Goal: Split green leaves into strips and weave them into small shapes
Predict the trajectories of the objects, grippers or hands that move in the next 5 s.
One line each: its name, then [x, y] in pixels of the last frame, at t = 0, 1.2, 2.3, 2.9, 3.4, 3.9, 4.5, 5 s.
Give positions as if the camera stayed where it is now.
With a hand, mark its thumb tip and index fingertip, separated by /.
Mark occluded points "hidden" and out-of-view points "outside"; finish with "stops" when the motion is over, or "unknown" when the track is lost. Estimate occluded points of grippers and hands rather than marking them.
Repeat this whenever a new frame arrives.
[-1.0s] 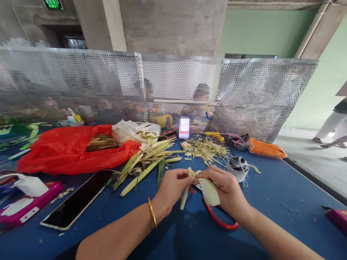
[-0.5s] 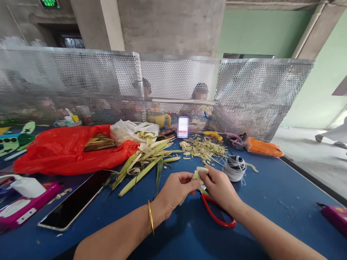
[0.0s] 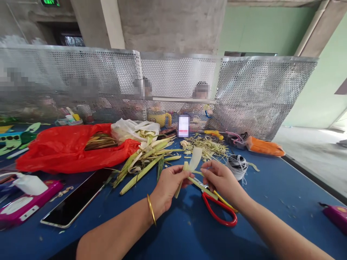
pale green woven leaf strips: [189, 171] [193, 174] [206, 197] [202, 193] [199, 179] stops
left hand: [193, 172]/[192, 170] [197, 175]/[195, 175] [209, 204]/[208, 213] [210, 197]/[208, 209] [204, 181]/[200, 191] [203, 183]/[203, 189] [203, 183]/[202, 192] [204, 183]/[203, 192]
right hand: [200, 169]/[201, 172] [204, 177]/[211, 183] [201, 167]/[209, 177] [202, 166]/[202, 172] [201, 167]/[199, 174] [205, 164]/[202, 171] [198, 170]/[196, 178] [198, 170]/[196, 179]

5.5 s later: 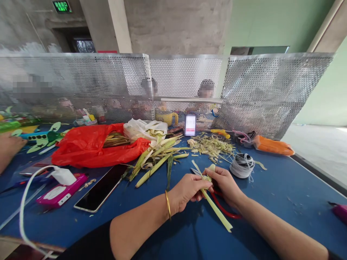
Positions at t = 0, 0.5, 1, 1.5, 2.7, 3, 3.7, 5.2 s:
pale green woven leaf strips: [206, 179] [207, 180] [208, 182] [208, 182] [206, 179] [200, 173] [198, 168] [210, 188]
left hand: [213, 183]/[211, 192] [214, 183]/[213, 192] [214, 184]/[214, 193] [215, 185]/[214, 194] [211, 181]/[211, 187] [205, 170]/[206, 175] [206, 168]/[204, 174] [217, 186]/[213, 198]
right hand: [204, 169]/[204, 177] [207, 169]/[206, 174] [206, 170]/[205, 176] [207, 170]/[205, 176] [215, 159]/[211, 165] [226, 170]/[221, 168] [200, 191]/[197, 192] [206, 173]/[211, 184]

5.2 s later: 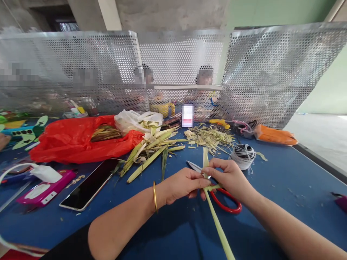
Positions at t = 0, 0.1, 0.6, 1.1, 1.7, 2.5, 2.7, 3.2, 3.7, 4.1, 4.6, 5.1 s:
pale green woven leaf strips: [207, 183] [207, 184] [201, 171] [202, 174] [195, 158] [195, 159] [193, 161] [192, 163] [199, 171] [200, 172] [197, 164] [195, 165]
left hand: [214, 182]/[209, 193] [213, 183]/[211, 192] [203, 164]/[208, 174] [206, 171]/[204, 180] [196, 156]/[200, 160] [197, 155]/[200, 160] [198, 157]/[198, 162] [198, 160]/[198, 162] [208, 172]/[206, 178] [208, 173]/[205, 180] [202, 163]/[203, 167] [201, 168]/[201, 166]
right hand: [202, 167]/[208, 178] [202, 167]/[208, 178] [224, 146]/[222, 144] [207, 160]/[207, 168] [211, 160]/[210, 161] [208, 164]/[206, 161] [203, 169]/[209, 179] [196, 181]/[202, 195] [205, 161]/[208, 173] [206, 159]/[205, 167] [199, 168]/[204, 178] [203, 167]/[206, 175]

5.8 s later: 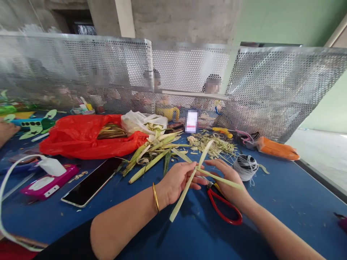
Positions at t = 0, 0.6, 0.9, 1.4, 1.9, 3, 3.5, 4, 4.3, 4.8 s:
pale green woven leaf strips: [197, 169] [196, 167] [198, 173] [203, 181] [199, 175] [199, 170] [200, 171] [206, 168] [206, 168] [201, 169]
left hand: [197, 163]/[204, 168] [198, 162]/[204, 167] [206, 171]/[205, 175] [211, 182]/[209, 186] [205, 175]/[205, 179] [201, 171]/[203, 167] [201, 173]/[204, 167] [185, 153]/[190, 154] [203, 171]/[206, 167] [202, 169]/[203, 165]
right hand: [208, 173]/[203, 165] [238, 152]/[234, 151] [211, 165]/[212, 176] [211, 166]/[209, 173] [207, 184]/[216, 195] [211, 171]/[206, 164] [205, 176]/[204, 180] [219, 166]/[210, 169] [221, 167]/[210, 168] [212, 174]/[208, 171]

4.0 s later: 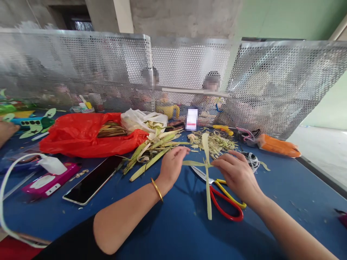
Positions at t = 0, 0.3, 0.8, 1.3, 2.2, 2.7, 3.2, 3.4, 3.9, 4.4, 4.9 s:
pale green woven leaf strips: [207, 165] [207, 165] [201, 167] [203, 173] [203, 187] [199, 172] [201, 172] [203, 172] [193, 164] [201, 171] [202, 171]
left hand: [186, 151]/[190, 151] [204, 168]/[207, 164] [203, 166]/[204, 162] [209, 173]/[207, 173] [211, 179]/[208, 192] [204, 170]/[207, 171] [209, 176]/[209, 172] [208, 175]/[209, 168] [196, 164]/[196, 160] [208, 174]/[207, 173] [208, 174]/[205, 174]
right hand: [220, 164]/[211, 166] [222, 164]/[211, 165] [213, 171]/[209, 169] [206, 176]/[203, 183] [216, 166]/[216, 170] [210, 179]/[204, 181] [197, 195]/[192, 195] [210, 173]/[208, 178] [209, 177]/[201, 173] [212, 172]/[206, 172] [213, 168]/[213, 168]

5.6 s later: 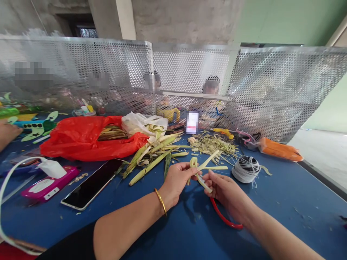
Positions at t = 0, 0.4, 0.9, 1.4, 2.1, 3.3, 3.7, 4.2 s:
pale green woven leaf strips: [196, 168] [199, 173] [201, 175] [204, 178] [212, 193] [201, 181] [200, 178] [198, 175]
left hand: [201, 169]/[202, 171] [203, 172]/[201, 172] [203, 173]/[204, 172] [205, 177]/[206, 177] [212, 196]/[216, 203] [210, 181]/[209, 188] [210, 179]/[206, 187] [207, 174]/[200, 183]
right hand: [207, 171]/[203, 180] [211, 181]/[204, 178] [207, 173]/[209, 183] [207, 173]/[208, 183] [210, 169]/[217, 181] [210, 179]/[213, 188] [216, 173]/[210, 167] [206, 197]/[207, 204]

